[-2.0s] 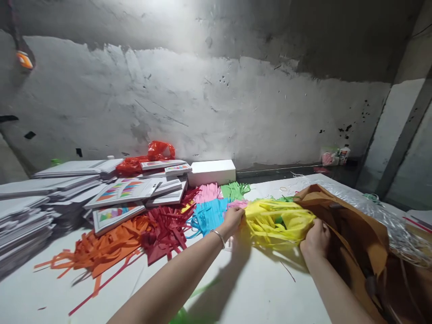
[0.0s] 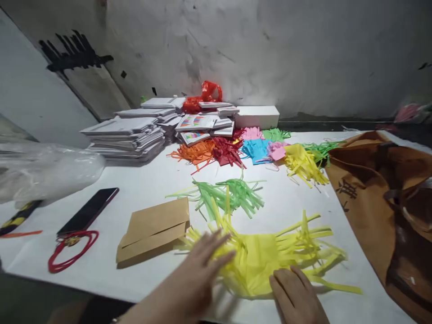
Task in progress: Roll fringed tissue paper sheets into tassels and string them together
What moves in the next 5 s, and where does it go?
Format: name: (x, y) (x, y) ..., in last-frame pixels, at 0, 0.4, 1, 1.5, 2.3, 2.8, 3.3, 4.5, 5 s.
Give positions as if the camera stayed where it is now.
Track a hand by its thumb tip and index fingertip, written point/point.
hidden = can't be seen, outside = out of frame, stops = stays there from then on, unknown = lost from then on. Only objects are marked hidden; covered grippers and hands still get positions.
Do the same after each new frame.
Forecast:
yellow fringed tissue sheet: (260, 265) (260, 265) (257, 264) (260, 262) (255, 257) (257, 268) (261, 268) (246, 265) (246, 265)
left hand: (205, 277)/(234, 252) (251, 298)/(257, 295) (243, 284)/(252, 289) (243, 279)/(251, 286) (243, 279)/(252, 287) (243, 282)/(249, 298) (243, 281)/(252, 292) (238, 269)/(246, 281) (235, 249)/(239, 247)
right hand: (283, 290)/(268, 281) (282, 301)/(271, 303) (286, 298)/(274, 292) (307, 286)/(300, 270) (279, 282)/(270, 255) (325, 280)/(325, 262) unknown

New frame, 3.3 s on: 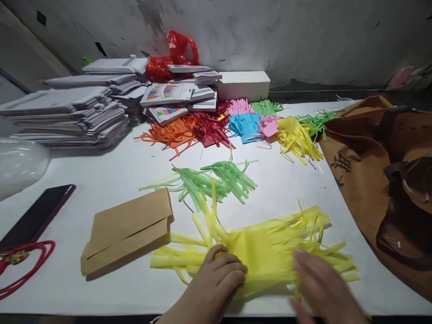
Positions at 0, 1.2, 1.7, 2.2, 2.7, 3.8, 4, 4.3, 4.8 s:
yellow fringed tissue sheet: (255, 255) (249, 244) (249, 246) (246, 243) (246, 244) (245, 244) (245, 250) (249, 249) (244, 248)
yellow fringed tissue sheet: (258, 266) (241, 267) stops
left hand: (238, 275)/(248, 286) (232, 265)/(241, 276) (228, 240)/(232, 236) (227, 236)/(231, 234) (233, 253)/(240, 261) (233, 249)/(235, 257) (234, 251)/(235, 261) (230, 243)/(232, 250) (233, 251)/(237, 256)

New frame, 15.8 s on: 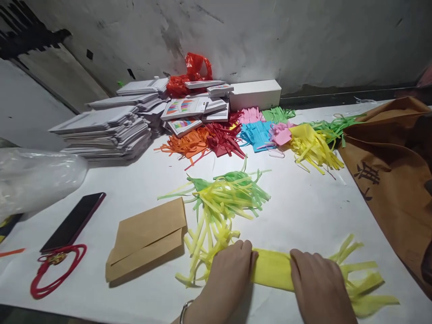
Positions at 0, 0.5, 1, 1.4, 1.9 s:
yellow fringed tissue sheet: (273, 269) (269, 267) (269, 279) (266, 275) (259, 281)
left hand: (248, 252)/(247, 262) (252, 264)/(258, 262) (247, 283)/(254, 288) (242, 266)/(245, 274) (251, 279)/(256, 289)
right hand: (300, 259)/(294, 253) (285, 292)/(270, 283) (296, 291)/(285, 290) (291, 265)/(291, 274) (273, 291)/(263, 288)

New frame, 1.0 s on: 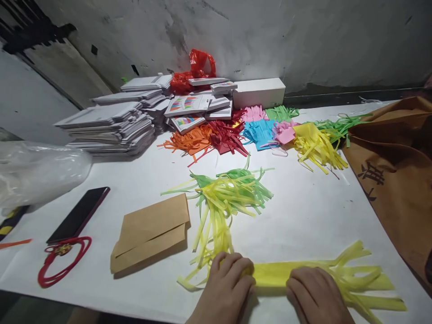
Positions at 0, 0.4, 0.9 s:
yellow fringed tissue sheet: (271, 274) (268, 271) (262, 276)
left hand: (249, 278)/(256, 283) (244, 261)/(247, 270) (254, 275)/(258, 284)
right hand: (298, 287)/(286, 286) (293, 262)/(293, 271) (275, 286)/(265, 283)

